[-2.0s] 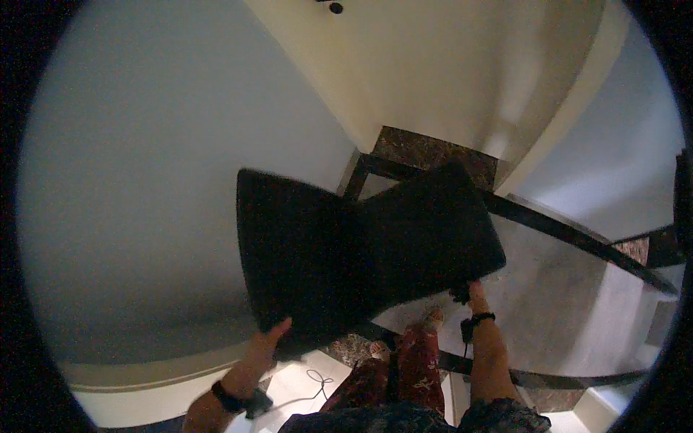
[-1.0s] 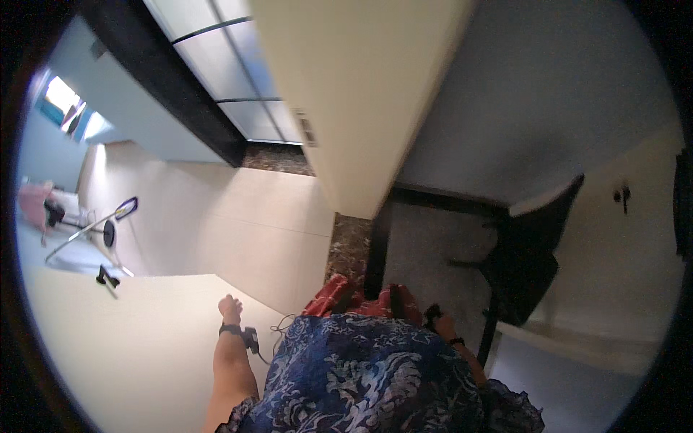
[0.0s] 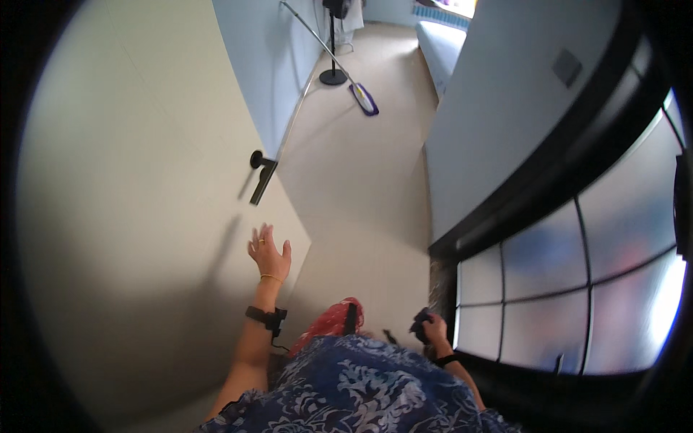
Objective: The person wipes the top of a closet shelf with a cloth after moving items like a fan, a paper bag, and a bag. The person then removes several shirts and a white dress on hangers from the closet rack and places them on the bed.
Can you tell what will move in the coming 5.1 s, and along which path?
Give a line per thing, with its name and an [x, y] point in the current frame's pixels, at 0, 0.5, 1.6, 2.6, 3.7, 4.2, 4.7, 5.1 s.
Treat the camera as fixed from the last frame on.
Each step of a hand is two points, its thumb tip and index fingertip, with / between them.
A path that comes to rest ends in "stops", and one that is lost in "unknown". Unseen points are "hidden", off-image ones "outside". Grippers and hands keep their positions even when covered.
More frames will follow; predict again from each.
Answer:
dark grey cleaning cloth: [421, 325] [425, 260] [446, 150] [468, 104] hidden [456, 44] stops
cream door with black handle: [135, 200] [134, 189] [267, 247] hidden hidden hidden hidden hidden
left hand: [285, 244]/[270, 228] [292, 182]/[268, 156] [356, 243]/[345, 254] [377, 101]/[376, 103] [421, 55]/[419, 58] [398, 59]/[399, 61] [424, 23]/[422, 24] [414, 38]/[415, 40]
right hand: [423, 322]/[428, 315] [433, 259]/[434, 260] [448, 141]/[448, 143] [467, 101]/[469, 105] [474, 85]/[476, 90] [460, 43]/[461, 45] [466, 57]/[467, 58] [459, 40]/[459, 42]

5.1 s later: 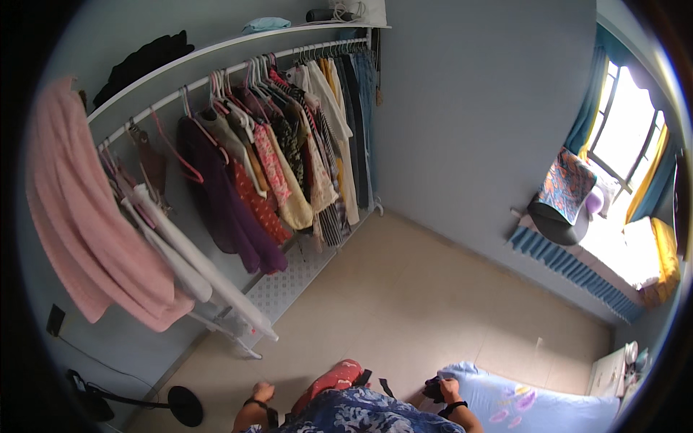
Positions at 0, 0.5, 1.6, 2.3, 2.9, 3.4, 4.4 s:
dark grey cleaning cloth: [434, 389] [430, 294] [423, 61] [341, 15] [326, 18] [305, 20] [412, 24]
grey hair dryer and red hand fan bundle: [328, 15] [328, 15] [347, 5] outside outside outside [338, 9]
left hand: [272, 381]/[275, 386] [318, 269]/[318, 269] [352, 16]/[355, 2] outside outside outside [359, 17]/[358, 8]
right hand: [442, 374]/[440, 376] [439, 280]/[439, 280] [428, 51]/[421, 50] [344, 12]/[339, 10] [315, 20]/[319, 24] [312, 23]/[301, 27] [414, 20]/[411, 16]

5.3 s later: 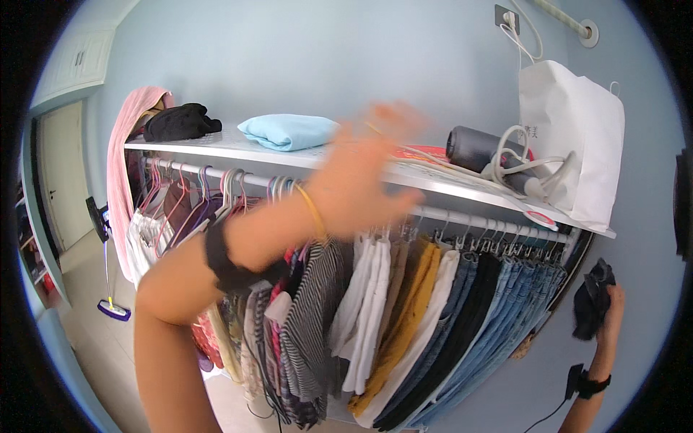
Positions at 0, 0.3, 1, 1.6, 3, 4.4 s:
dark grey cleaning cloth: [591, 300] [565, 306] [387, 156] [319, 146] [433, 195] [286, 91]
folded light blue cloth: [288, 131] [318, 133] [233, 111] [227, 103] [255, 92] [396, 151]
bundled black garment: [181, 122] [181, 122] [181, 122] [181, 122] [181, 122] [157, 82]
left hand: [411, 196]/[424, 127] [299, 143]/[299, 119] [224, 110]/[234, 113] [224, 104]/[236, 106] [252, 91]/[259, 93] [155, 76]/[160, 73]
right hand: [615, 286]/[610, 283] [613, 274]/[600, 261] [397, 160]/[400, 156] [309, 142]/[325, 157] [434, 192]/[451, 190] [276, 72]/[296, 72]

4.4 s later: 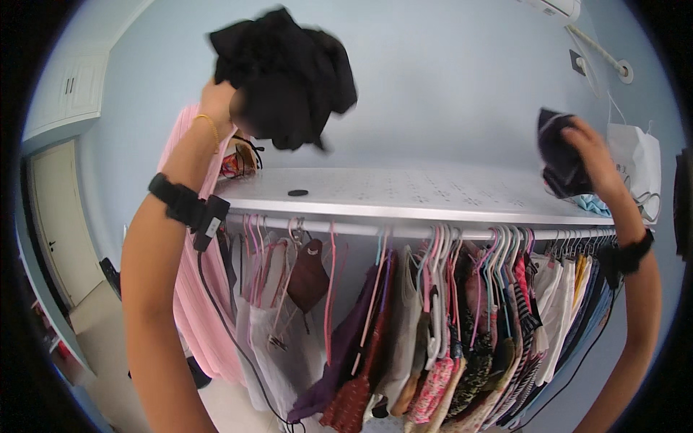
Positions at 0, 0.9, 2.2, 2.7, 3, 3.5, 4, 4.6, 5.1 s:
dark grey cleaning cloth: [563, 154] [296, 173] [541, 407] outside hidden hidden hidden hidden hidden
bundled black garment: [285, 79] [161, 101] [539, 170] [551, 185] hidden hidden hidden hidden hidden
left hand: [238, 74]/[238, 73] [110, 88]/[122, 81] [517, 162]/[517, 137] [540, 192]/[539, 173] unknown
right hand: [567, 137]/[557, 133] [285, 181]/[301, 172] [565, 400]/[557, 388] outside unknown

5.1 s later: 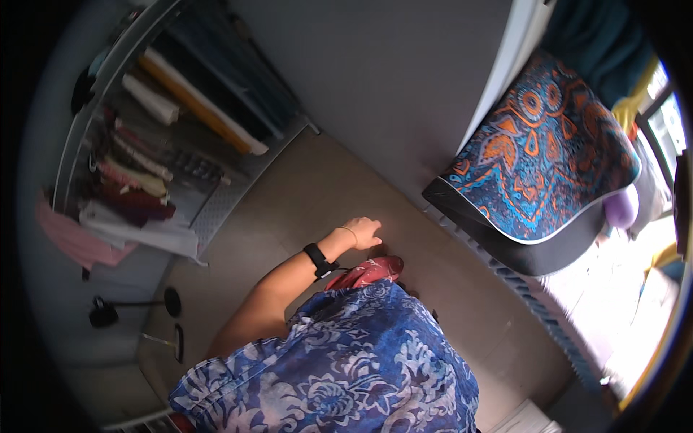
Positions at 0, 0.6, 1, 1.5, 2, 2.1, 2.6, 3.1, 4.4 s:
dark grey cleaning cloth: [418, 319] [468, 279] [405, 182] [338, 119] hidden hidden hidden [274, 146] [284, 146]
left hand: [381, 241]/[378, 228] [372, 261]/[364, 251] [296, 271]/[286, 266] [274, 269]/[265, 271] [234, 238]/[234, 238] [241, 225]/[239, 229] [256, 233]/[253, 233] [249, 227]/[247, 232] [242, 259]/[243, 259]
right hand: [464, 353]/[458, 355] [475, 271]/[474, 275] [417, 176]/[414, 172] [338, 119]/[338, 119] [316, 121]/[317, 115] [319, 117]/[319, 110] [290, 120]/[290, 112] [275, 150]/[269, 147] [282, 153]/[277, 147]

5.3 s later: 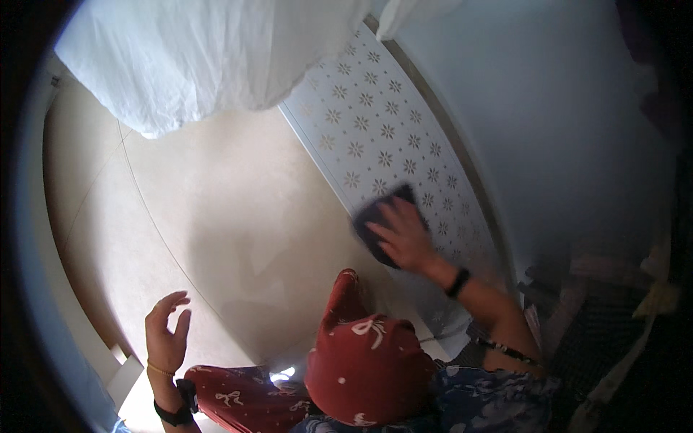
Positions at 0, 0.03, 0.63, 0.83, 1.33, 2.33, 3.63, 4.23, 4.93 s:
dark grey cleaning cloth: [388, 222] [414, 227] [381, 169] [368, 147] [333, 95] [329, 82] [341, 93] hidden hidden
crumpled red and white plastic bag: hidden hidden hidden hidden [200, 84] [200, 84] [174, 176] [77, 351] hidden
left hand: [187, 314]/[183, 296] [181, 317]/[177, 298] [197, 351]/[190, 334] [206, 369]/[198, 354] [209, 361]/[199, 347] [216, 403]/[199, 386] [166, 172]/[174, 166] unknown
right hand: [389, 241]/[383, 222] [404, 244]/[400, 224] [340, 41]/[350, 26] [307, 45]/[310, 28] [328, 108]/[316, 90] [315, 92]/[313, 65] [339, 114]/[331, 91] unknown

